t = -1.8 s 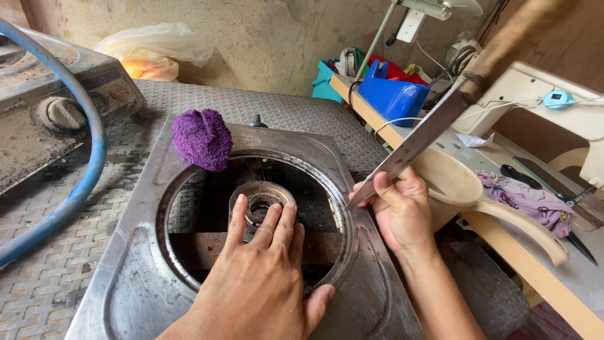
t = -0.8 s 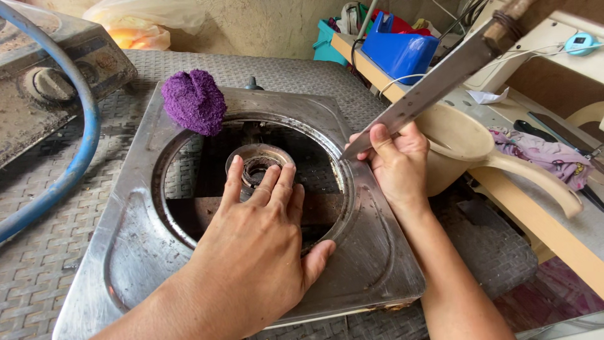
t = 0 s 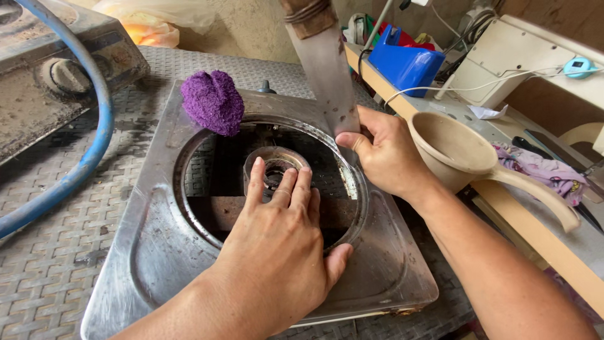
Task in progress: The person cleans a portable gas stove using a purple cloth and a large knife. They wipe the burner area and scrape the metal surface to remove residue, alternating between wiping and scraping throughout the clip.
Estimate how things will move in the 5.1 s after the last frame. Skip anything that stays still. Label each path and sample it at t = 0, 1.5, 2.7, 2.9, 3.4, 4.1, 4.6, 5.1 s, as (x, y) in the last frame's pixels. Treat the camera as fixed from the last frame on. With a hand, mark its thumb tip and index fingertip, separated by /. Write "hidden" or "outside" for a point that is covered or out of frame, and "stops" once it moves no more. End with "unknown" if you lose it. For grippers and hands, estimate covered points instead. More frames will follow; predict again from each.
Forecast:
large knife with wooden handle: (319, 47) (369, 45) (520, 118) (536, 142) (542, 157) (547, 159) (560, 179) (551, 177)
right hand: (341, 139)/(338, 127) (360, 150)/(356, 151) (416, 164)/(406, 166) (422, 175)/(412, 177) (428, 185)/(419, 182) (435, 190)/(424, 189) (447, 203)/(435, 200) (445, 203)/(436, 203)

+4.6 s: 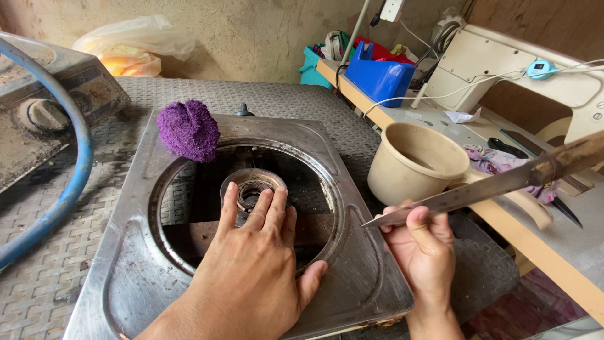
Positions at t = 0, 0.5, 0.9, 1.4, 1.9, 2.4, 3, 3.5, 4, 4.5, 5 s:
large knife with wooden handle: (514, 178) (507, 175) (495, 173) (503, 169) (500, 169) (529, 163) (516, 167) (518, 167) (484, 75) (257, 66) (219, 90)
left hand: (321, 264)/(281, 206) (320, 264)/(278, 204) (318, 265)/(279, 204) (318, 263)/(280, 203) (319, 263)/(280, 202) (319, 264)/(280, 203) (319, 263)/(280, 203) (320, 263)/(281, 203) (318, 235)/(294, 177) (300, 183)/(331, 150) (295, 112)/(323, 103)
right hand: (418, 208)/(407, 206) (417, 208)/(409, 209) (416, 206)/(405, 207) (414, 207)/(406, 207) (415, 205)/(410, 205) (421, 211)/(423, 209) (419, 209)/(415, 208) (419, 209)/(413, 207) (389, 158)/(386, 161) (308, 151)/(288, 151) (336, 108)/(324, 139)

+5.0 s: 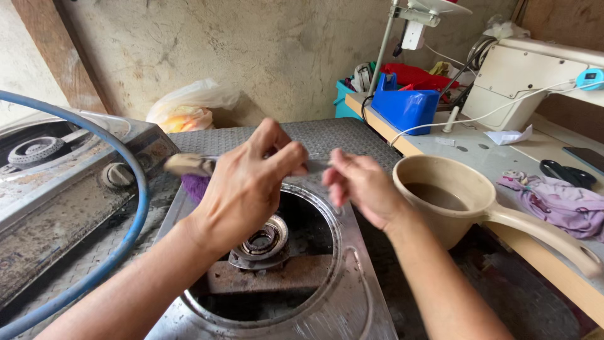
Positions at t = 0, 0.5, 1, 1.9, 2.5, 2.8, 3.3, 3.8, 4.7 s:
large knife with wooden handle: (212, 167) (178, 183) (203, 193) (226, 167) (185, 198) (211, 182) (200, 179) (175, 156) (201, 173)
left hand: (281, 173)/(301, 165) (308, 220)/(285, 218) (317, 233)/(307, 238) (311, 222)/(303, 227) (303, 268)/(294, 267) (308, 228)/(302, 231) (295, 193)/(286, 200) (270, 169)/(259, 172) (319, 182)/(294, 178)
right hand: (336, 156)/(329, 184) (327, 190)/(325, 187) (326, 192)/(324, 190) (326, 192)/(324, 190) (325, 189)/(322, 190) (327, 184)/(322, 188) (325, 186)/(320, 187) (325, 187)/(320, 188) (345, 175)/(342, 174)

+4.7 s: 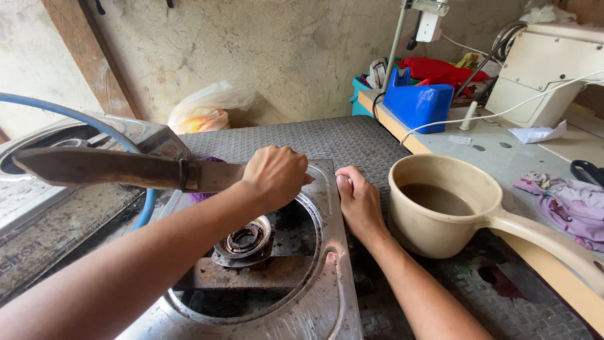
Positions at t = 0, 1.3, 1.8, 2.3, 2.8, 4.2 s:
large knife with wooden handle: (193, 176) (224, 181) (225, 178) (203, 194) (207, 180) (227, 168)
left hand: (312, 183)/(288, 180) (327, 186)/(311, 183) (328, 184)/(313, 180) (317, 192)/(295, 188) (309, 181)/(290, 178) (318, 177)/(308, 168)

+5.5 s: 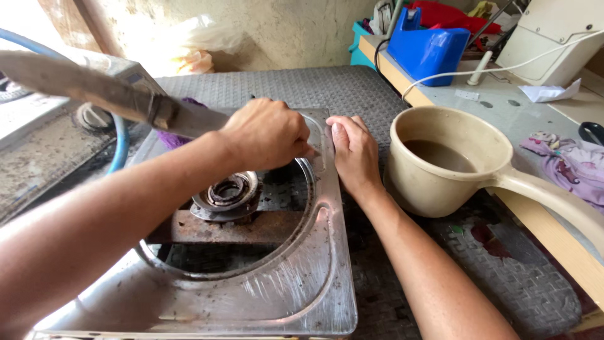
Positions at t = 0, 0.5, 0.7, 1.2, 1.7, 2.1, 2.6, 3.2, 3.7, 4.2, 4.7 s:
large knife with wooden handle: (172, 115) (186, 136) (187, 139) (183, 142) (173, 154) (165, 152) (154, 168) (157, 171) (151, 189) outside (35, 95)
left hand: (315, 160)/(289, 155) (329, 177)/(311, 171) (333, 184)/(313, 178) (339, 198)/(317, 191) (334, 203)/(314, 195) (319, 207)/(304, 197) (329, 227)/(296, 215) (325, 235)/(298, 226) (337, 260)/(308, 249) (275, 145)/(250, 148) unknown
right hand: (336, 124)/(329, 121) (335, 144)/(338, 112) (332, 148)/(339, 115) (334, 144)/(339, 112) (330, 148)/(340, 112) (330, 150)/(342, 112) (327, 150)/(341, 113) (327, 149)/(342, 112) (329, 148)/(340, 112) (349, 114)/(350, 91) outside/(79, 69)

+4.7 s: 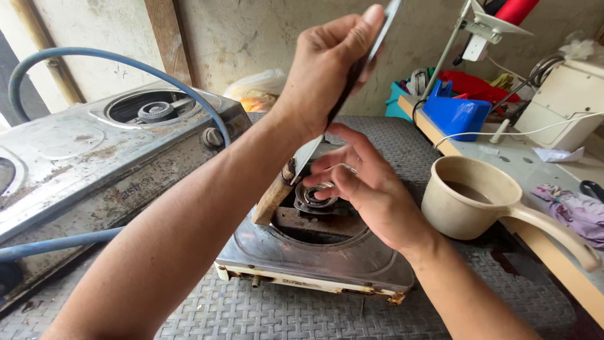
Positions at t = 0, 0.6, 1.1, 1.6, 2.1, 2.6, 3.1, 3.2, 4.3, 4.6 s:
large knife with wooden handle: (316, 137) (345, 230) (398, 223) (398, 202) (411, 173) (495, 227) (483, 276) (479, 263) (388, 267) (378, 269)
single-burner portable gas stove: (316, 208) (316, 208) (321, 205) (327, 194) (314, 191) (314, 191) (314, 191) (314, 191) (306, 182) (303, 184)
left hand: (373, 14)/(374, 57) (272, 184)/(274, 192) (281, 209)/(279, 221) (318, 178)/(319, 150) (344, 174)/(341, 169) (409, 219)/(414, 219) (325, 197)/(325, 182) (300, 193)/(298, 183) (289, 208)/(292, 196) (288, 208)/(292, 197)
right hand: (336, 171)/(323, 129) (340, 245)/(331, 228) (384, 247)/(388, 235) (384, 216)/(389, 185) (422, 220)/(431, 209) (369, 235)/(369, 218) (378, 225)/(367, 226) (371, 224)/(361, 225) (322, 222)/(321, 217) (316, 220)/(315, 215)

